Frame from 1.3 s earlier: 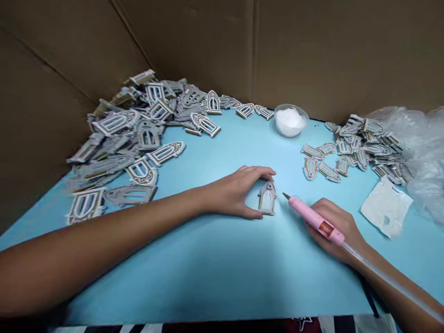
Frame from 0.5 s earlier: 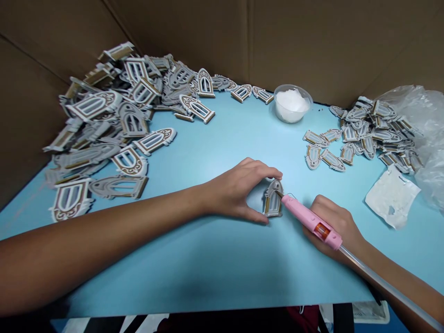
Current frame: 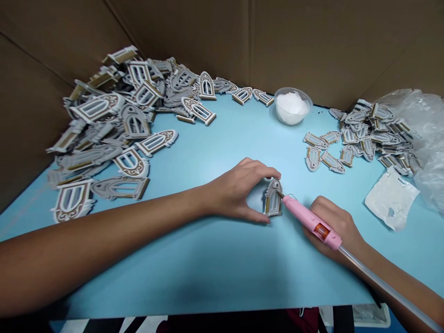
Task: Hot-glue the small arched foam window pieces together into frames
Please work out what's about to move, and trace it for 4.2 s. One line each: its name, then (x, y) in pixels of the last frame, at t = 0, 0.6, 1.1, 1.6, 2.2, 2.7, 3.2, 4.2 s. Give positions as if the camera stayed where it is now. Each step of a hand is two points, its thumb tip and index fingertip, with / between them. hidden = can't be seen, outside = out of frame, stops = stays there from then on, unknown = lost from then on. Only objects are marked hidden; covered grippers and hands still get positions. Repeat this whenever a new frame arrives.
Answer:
pink hot glue gun: (313, 223) (334, 194) (337, 191) (335, 191) (324, 207) (312, 219) (312, 219) (363, 186)
small arched foam window frame: (273, 198) (270, 194) (270, 194) (275, 192) (266, 188) (273, 199) stops
left hand: (270, 224)/(281, 180) (268, 221)/(279, 179) (259, 195)/(277, 177) (264, 207)/(265, 186) (260, 209)/(276, 169) (271, 224)/(285, 185) (272, 224)/(284, 185) (274, 196)/(274, 178)
right hand: (307, 220)/(312, 229) (322, 198)/(320, 201) (323, 194)/(322, 197) (322, 194)/(321, 196) (313, 208)/(311, 211) (306, 217)/(310, 226) (308, 217)/(312, 227) (336, 190)/(335, 194)

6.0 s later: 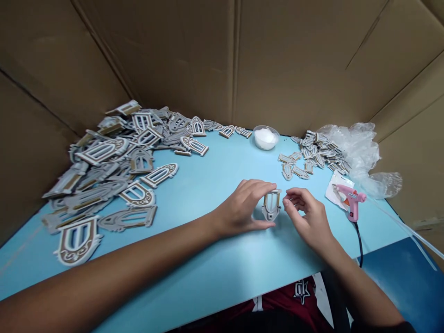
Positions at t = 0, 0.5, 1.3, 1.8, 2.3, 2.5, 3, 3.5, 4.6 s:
left hand: (275, 222)/(278, 188) (278, 227)/(282, 192) (275, 237)/(280, 184) (274, 240)/(281, 191) (275, 238)/(282, 189) (275, 238)/(282, 189) (275, 240)/(283, 188) (275, 240)/(284, 189) (276, 232)/(281, 184)
right hand: (285, 202)/(285, 198) (284, 196)/(282, 196) (290, 199)/(282, 201) (288, 199)/(284, 204) (287, 201)/(277, 202) (286, 203)/(277, 204) (287, 203)/(277, 205) (286, 204)/(275, 205) (287, 202)/(284, 197)

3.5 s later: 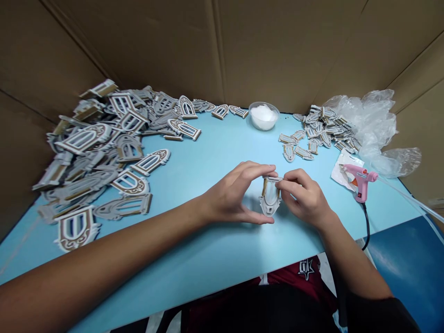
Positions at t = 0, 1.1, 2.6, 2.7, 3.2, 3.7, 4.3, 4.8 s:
small arched foam window frame: (270, 195) (270, 189) (271, 184) (275, 183) (281, 184) (305, 145) (311, 144) (306, 147)
left hand: (274, 225)/(280, 170) (275, 217)/(277, 164) (214, 130)/(212, 119) (238, 152)/(237, 138) (251, 174)/(259, 164) stops
right hand: (287, 187)/(274, 188) (287, 185)/(283, 179) (273, 193)/(271, 172) (277, 188)/(273, 170) (284, 193)/(283, 182) (301, 155)/(300, 142) (307, 153)/(307, 142) (306, 151)/(305, 147)

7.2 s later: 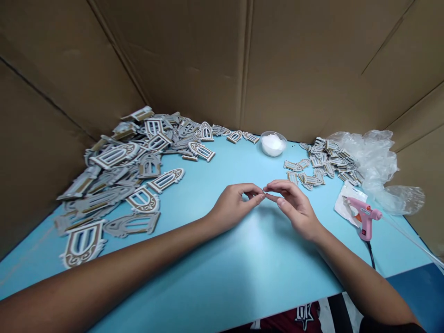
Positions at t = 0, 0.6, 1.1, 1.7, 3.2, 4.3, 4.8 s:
small arched foam window frame: (306, 180) (306, 180) (308, 176) (319, 172) (366, 170) hidden hidden
crumpled clear plastic bag: (371, 162) (371, 162) (371, 162) (371, 162) (371, 162) (371, 162) (380, 168)
left hand: (266, 195)/(265, 200) (260, 189)/(256, 197) (262, 198)/(258, 202) (262, 201)/(257, 206) stops
right hand: (279, 200)/(271, 190) (305, 181)/(305, 172) (302, 179)/(307, 170) (315, 176)/(322, 169) (361, 172)/(361, 168) (341, 156)/(343, 153) (352, 166)/(354, 164)

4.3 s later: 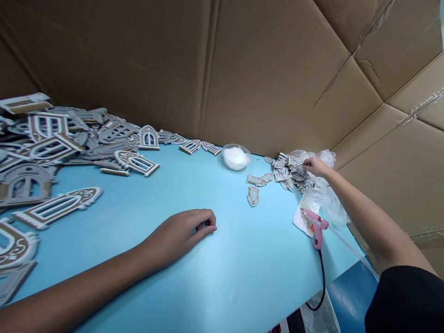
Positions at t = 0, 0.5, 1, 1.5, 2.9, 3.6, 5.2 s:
crumpled clear plastic bag: (321, 183) (326, 186) (333, 177) (326, 176) (327, 174) stops
left hand: (214, 226)/(210, 233) (215, 227)/(209, 232) (216, 227)/(209, 234) (214, 227)/(208, 234) (210, 211)/(200, 221) (200, 213)/(214, 201) (205, 214)/(210, 202)
right hand: (299, 171)/(301, 169) (308, 181)/(309, 179) (344, 161)/(347, 161) (316, 158)/(317, 154) (333, 164)/(335, 160) (251, 199)/(252, 201) unknown

